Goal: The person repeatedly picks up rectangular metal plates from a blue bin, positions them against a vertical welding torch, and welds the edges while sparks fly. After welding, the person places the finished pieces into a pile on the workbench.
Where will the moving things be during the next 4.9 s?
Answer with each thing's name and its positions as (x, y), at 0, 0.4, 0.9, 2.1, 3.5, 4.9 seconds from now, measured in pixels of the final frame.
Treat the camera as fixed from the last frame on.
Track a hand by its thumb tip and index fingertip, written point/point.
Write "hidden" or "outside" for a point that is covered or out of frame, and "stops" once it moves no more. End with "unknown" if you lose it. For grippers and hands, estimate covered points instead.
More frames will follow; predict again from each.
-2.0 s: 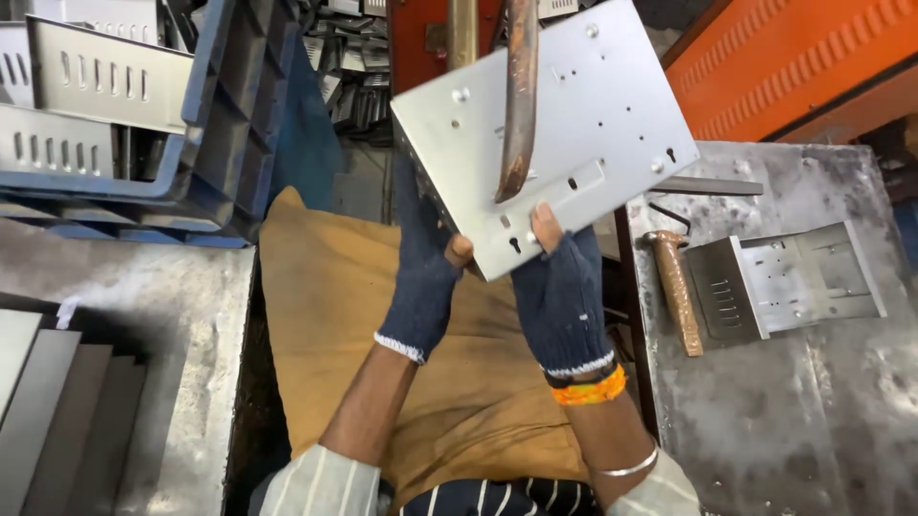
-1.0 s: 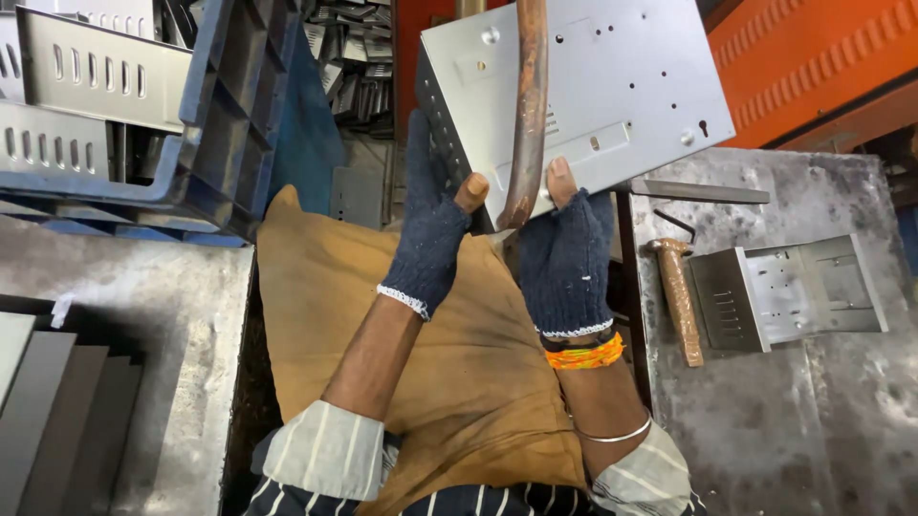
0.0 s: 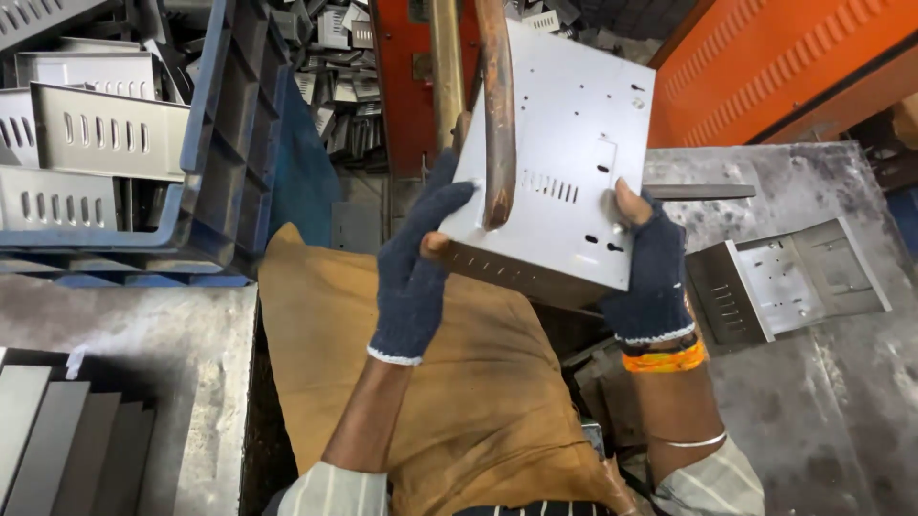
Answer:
perforated metal chassis with vented end: (552, 161) (562, 123) (565, 121) (510, 109) (530, 176) (576, 177)
left hand: (445, 230)/(466, 186) (455, 217)/(476, 187) (460, 218)/(472, 193) (464, 240)/(421, 162) (472, 232)/(431, 207) (486, 239)/(462, 164)
right hand: (620, 188)/(583, 169) (608, 175)/(599, 135) (613, 167)/(603, 124) (574, 127)/(551, 106) (590, 193)/(606, 169) (531, 194)/(551, 199)

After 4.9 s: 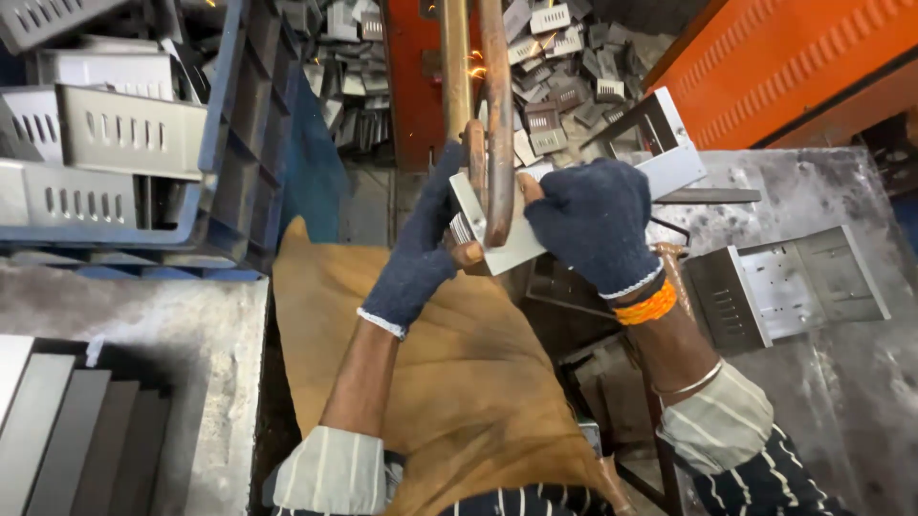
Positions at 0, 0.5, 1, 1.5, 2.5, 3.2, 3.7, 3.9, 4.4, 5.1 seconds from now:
perforated metal chassis with vented end: (577, 186) (573, 167) (475, 301) (379, 171) (396, 143) (461, 317) (819, 274) (804, 287) (781, 285) (781, 285)
perforated metal chassis plate: (11, 370) (11, 370) (11, 370) (11, 370) (11, 370) (11, 370) hidden hidden hidden outside
left hand: (486, 246)/(464, 171) (457, 208)/(450, 135) (374, 283)/(385, 321) (460, 180)/(411, 194) (469, 182)/(438, 172) (554, 310)/(529, 329) (761, 379)/(806, 357) (707, 349)/(746, 328) (568, 293)/(581, 277) (78, 428)/outside
right hand: (531, 203)/(551, 209) (525, 185)/(551, 201) (557, 278)/(546, 261) (480, 246)/(512, 153) (514, 205)/(522, 142) (605, 258)/(561, 262) outside (861, 331)/(856, 353) (584, 286)/(581, 281) (267, 375)/(251, 367)

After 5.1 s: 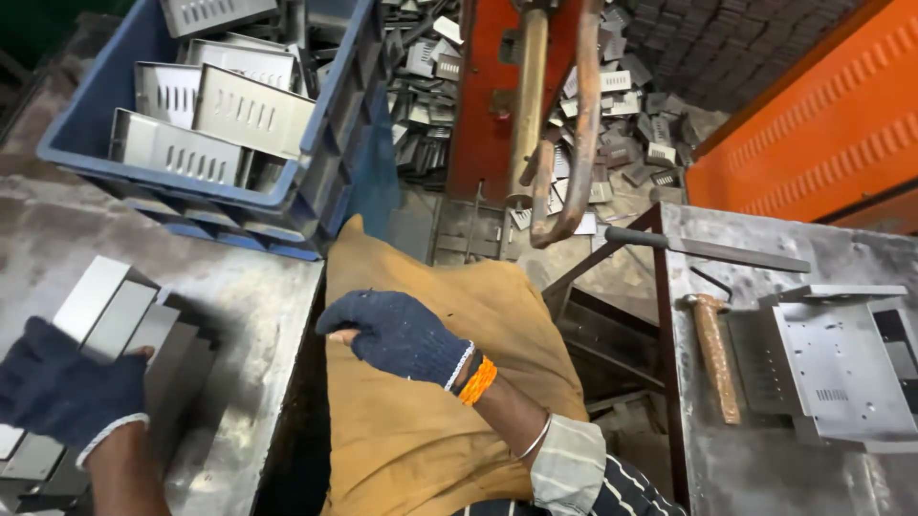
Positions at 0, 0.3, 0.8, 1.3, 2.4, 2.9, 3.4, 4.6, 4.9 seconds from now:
perforated metal chassis plate: (69, 333) (64, 346) (108, 341) (234, 281) (434, 189) (446, 177) (793, 122) (775, 187) (788, 181)
small louvered metal plate: (254, 113) (254, 113) (254, 113) (254, 113) (263, 102) (256, 64) (402, 249) (450, 256) (456, 257)
left hand: (146, 362)/(54, 349) (151, 364)/(50, 375) (166, 349)/(101, 367) (332, 318)/(351, 249) (274, 104)/(279, 74) (228, 49)/(207, 12) (349, 233)/(414, 199) (457, 234)/(493, 233) (460, 236)/(499, 235)
right hand: (337, 338)/(325, 328) (302, 340)/(295, 332) (319, 337)/(307, 326) (358, 303)/(347, 238) (455, 273)/(483, 246) (450, 271)/(485, 253) (688, 253)/(725, 234) (694, 244)/(706, 219) (694, 234)/(701, 202)

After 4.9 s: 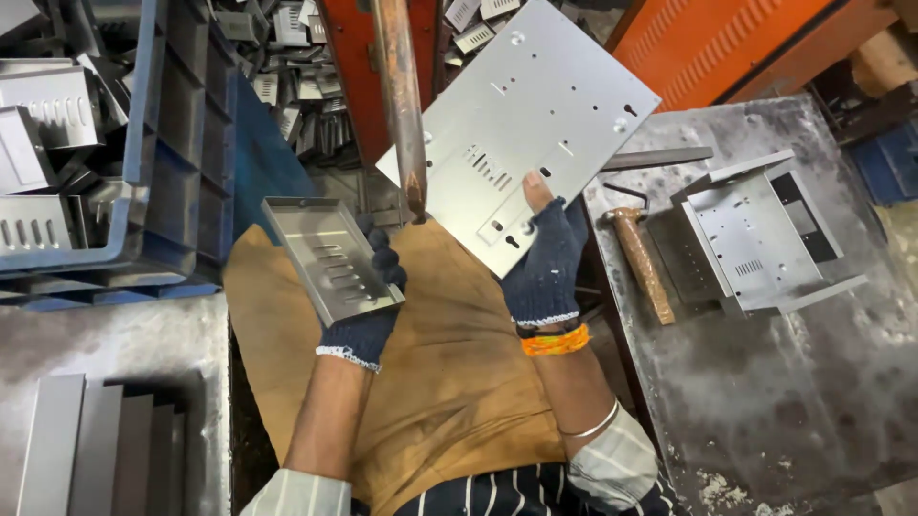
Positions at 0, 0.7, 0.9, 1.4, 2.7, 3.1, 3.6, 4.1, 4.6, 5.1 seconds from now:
perforated metal chassis plate: (519, 136) (455, 164) (457, 160) (451, 186) (436, 122) (439, 99) (431, 97) (442, 106) (457, 157) (457, 131)
small louvered metal plate: (333, 259) (365, 293) (316, 231) (365, 276) (333, 193) (335, 162) (332, 155) (337, 170) (430, 266) (437, 250)
left hand: (321, 239)/(363, 226) (321, 261)/(347, 245) (300, 246)/(336, 230) (316, 250)/(370, 258) (427, 269)/(317, 160) (422, 247)/(314, 139) (411, 240)/(315, 123) (310, 213)/(325, 135) (340, 220)/(366, 176) (359, 220)/(378, 199)
right hand: (530, 183)/(536, 143) (483, 210)/(482, 182) (485, 214)/(487, 190) (451, 263)/(462, 224) (455, 185)/(453, 156) (451, 163)/(450, 143) (432, 184)/(431, 151) (455, 176)/(463, 156) (523, 175)/(501, 157) (497, 156)/(502, 121)

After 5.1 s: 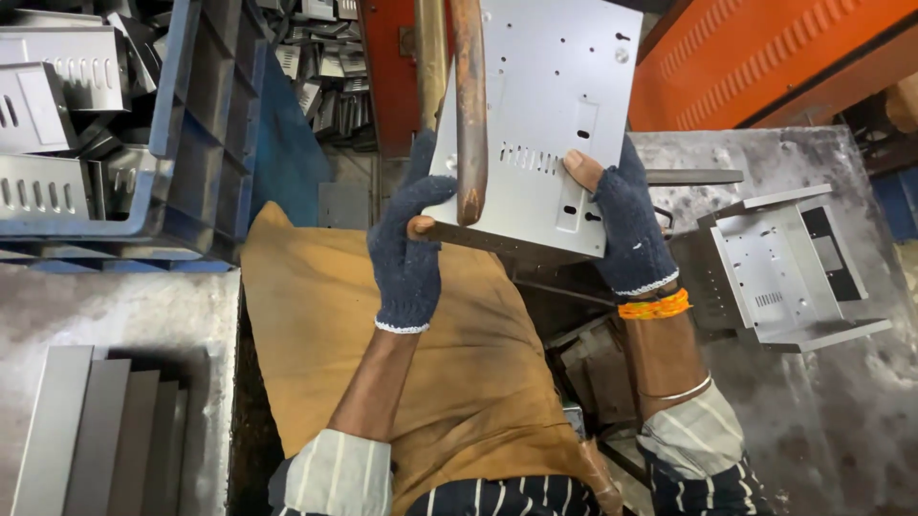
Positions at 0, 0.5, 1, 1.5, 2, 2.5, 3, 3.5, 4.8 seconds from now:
perforated metal chassis plate: (534, 126) (521, 108) (476, 72) (473, 84) (464, 101) (465, 98) (506, 235) (567, 159) (461, 328)
small louvered metal plate: (509, 247) (511, 242) hidden hidden hidden (458, 230) (454, 209) (453, 196) (454, 311)
left hand: (428, 208)/(443, 188) (429, 228)/(443, 193) (489, 215)/(451, 167) (472, 226)/(423, 170) (411, 239)/(382, 183) (393, 220)/(373, 180) (458, 186)/(428, 143) (470, 227)/(437, 119) (342, 304)/(361, 283)
right hand: (571, 156)/(574, 120) (569, 150)/(563, 111) (552, 60)/(532, 35) (541, 84)/(521, 53) (535, 120)/(521, 88) (536, 128)/(526, 92) (524, 164)/(528, 171) (511, 153)/(540, 182) (542, 248)/(538, 275)

